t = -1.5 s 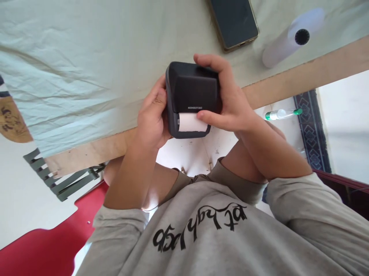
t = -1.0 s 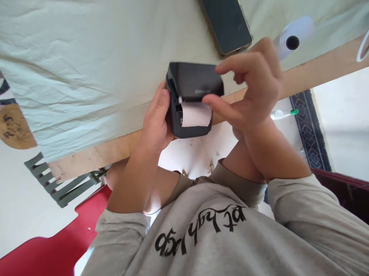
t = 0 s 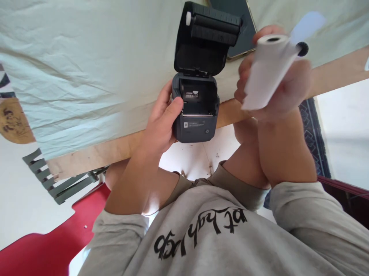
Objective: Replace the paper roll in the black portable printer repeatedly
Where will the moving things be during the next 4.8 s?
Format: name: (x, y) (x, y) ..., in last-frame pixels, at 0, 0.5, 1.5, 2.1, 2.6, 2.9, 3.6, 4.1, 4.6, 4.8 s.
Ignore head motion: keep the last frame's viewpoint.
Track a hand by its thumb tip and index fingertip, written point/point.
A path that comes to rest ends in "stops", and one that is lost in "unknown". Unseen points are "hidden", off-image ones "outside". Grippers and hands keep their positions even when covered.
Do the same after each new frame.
white paper roll with small core: (268, 67) (235, 77) stops
white paper roll with wide black core: (300, 50) (300, 50) (306, 45) (307, 36) (300, 54) (295, 57) (294, 59) (298, 48) (211, 93) (202, 95)
right hand: (267, 69)/(255, 44) (220, 91)/(228, 74) (279, 72)/(329, 10) (304, 55)/(321, 26) (323, 38)/(313, 29) (288, 62)/(309, 32) (287, 65)/(301, 32) (300, 49)/(312, 25) (215, 110)/(205, 84) (214, 102)/(205, 104)

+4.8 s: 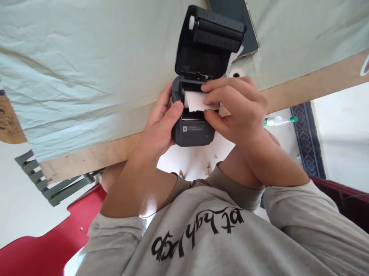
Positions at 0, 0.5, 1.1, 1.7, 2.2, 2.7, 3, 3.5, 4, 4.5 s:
black portable printer: (195, 98) (196, 100) (196, 110) (194, 110) (194, 108) (191, 107) (190, 107) (191, 104) (192, 98) (191, 96)
white paper roll with wide black core: (201, 100) (198, 114) hidden hidden hidden hidden hidden (194, 107) (192, 108) (207, 105)
left hand: (181, 96)/(185, 83) (198, 124)/(183, 82) (195, 125)/(185, 86) (191, 114)/(185, 90) (182, 117)/(182, 83) (162, 91)/(186, 91) (158, 92)/(179, 97) (170, 98)/(187, 92) (171, 99)/(186, 94) (173, 97)/(184, 97)
right hand: (213, 106)/(203, 108) (228, 104)/(228, 93) (206, 118)/(207, 101) (202, 124)/(197, 104) (204, 122)/(201, 107) (202, 119)/(197, 102) (198, 127)/(195, 103) (223, 89)/(238, 95) (200, 97)/(200, 101) (212, 115)/(217, 100)

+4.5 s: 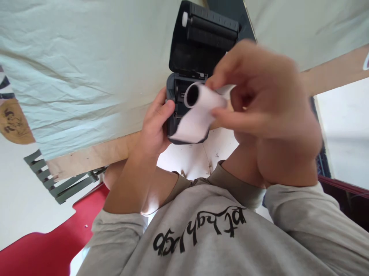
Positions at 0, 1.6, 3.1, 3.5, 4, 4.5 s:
white paper roll with small core: hidden (239, 72) hidden (196, 100) (193, 106) (191, 112)
white paper roll with wide black core: (203, 101) (275, 61) stops
left hand: (170, 95)/(182, 94) (170, 93)/(185, 94) (168, 95)/(182, 92) (171, 96)/(181, 94) (171, 97)/(180, 90) (189, 125)/(167, 73)
right hand: (209, 111)/(213, 96) (225, 88)/(244, 45) unknown

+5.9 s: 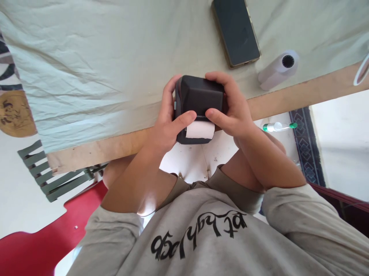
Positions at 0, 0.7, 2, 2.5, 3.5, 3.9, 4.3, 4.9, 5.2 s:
black portable printer: (199, 107) (198, 108) (200, 99) (196, 96) (198, 96) stops
white paper roll with small core: hidden hidden (202, 103) (200, 105) (235, 78) (240, 75) stops
white paper roll with wide black core: (278, 71) (278, 71) (278, 71) (278, 71) (278, 71) (278, 71) (281, 67) (311, 50) (205, 94)
left hand: (193, 111)/(184, 79) (184, 102)/(181, 78) (179, 93)/(182, 74) (187, 100)/(182, 72) (183, 97)/(182, 75) (184, 96)/(183, 74) (186, 97)/(185, 75) (187, 97)/(185, 75) (183, 97)/(183, 77)
right hand: (206, 116)/(204, 78) (206, 112)/(204, 79) (229, 84)/(242, 69) (200, 107)/(199, 101) (219, 93)/(229, 71) (273, 68)/(296, 38) (266, 77)/(292, 39) (277, 73)/(327, 23) (208, 103)/(203, 99)

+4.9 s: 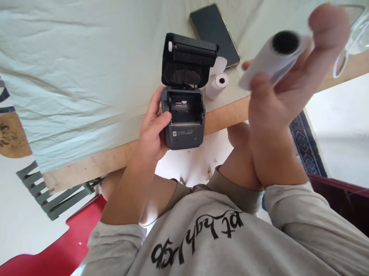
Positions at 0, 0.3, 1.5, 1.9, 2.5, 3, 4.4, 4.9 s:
black portable printer: (184, 104) (183, 104) (185, 117) (184, 118) (183, 118) (184, 119) (182, 107) (184, 105)
white paper roll with wide black core: (272, 61) (188, 104) hidden hidden hidden hidden (184, 116) (208, 114)
left hand: (170, 109)/(168, 88) (167, 109)/(166, 89) (183, 132)/(167, 88) (179, 126)/(176, 102) (174, 118)/(174, 99) (157, 103)/(175, 106) (157, 101)/(172, 106) (156, 100)/(174, 100)
right hand: (248, 81)/(283, 35) (192, 111)/(186, 109) (195, 120)/(191, 95) (189, 131)/(188, 89) (188, 128)/(188, 88) (188, 125)/(189, 88) (189, 109)/(186, 113) (222, 119)/(210, 86)

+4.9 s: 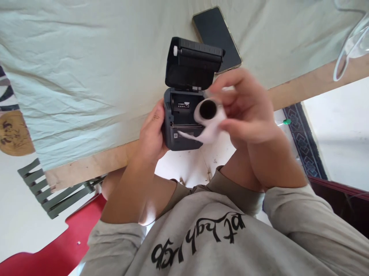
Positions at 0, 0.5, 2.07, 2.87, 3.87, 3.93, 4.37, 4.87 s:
black portable printer: (186, 106) (186, 105) (187, 105) (186, 106) (187, 108) (187, 109) (187, 118) (193, 115)
white paper roll with small core: (222, 84) (222, 84) (226, 94) hidden (189, 121) (189, 122) hidden hidden
white paper roll with wide black core: (210, 114) (267, 68) (255, 71) stops
left hand: (159, 100)/(176, 100) (159, 100)/(178, 102) (160, 100)/(177, 99) (173, 109)/(180, 100) (191, 133)/(173, 89) (191, 133)/(173, 88) (185, 120)/(172, 91) (184, 123)/(175, 95)
right hand: (224, 119)/(213, 87) (246, 80)/(254, 70) (230, 88)/(226, 80) unknown

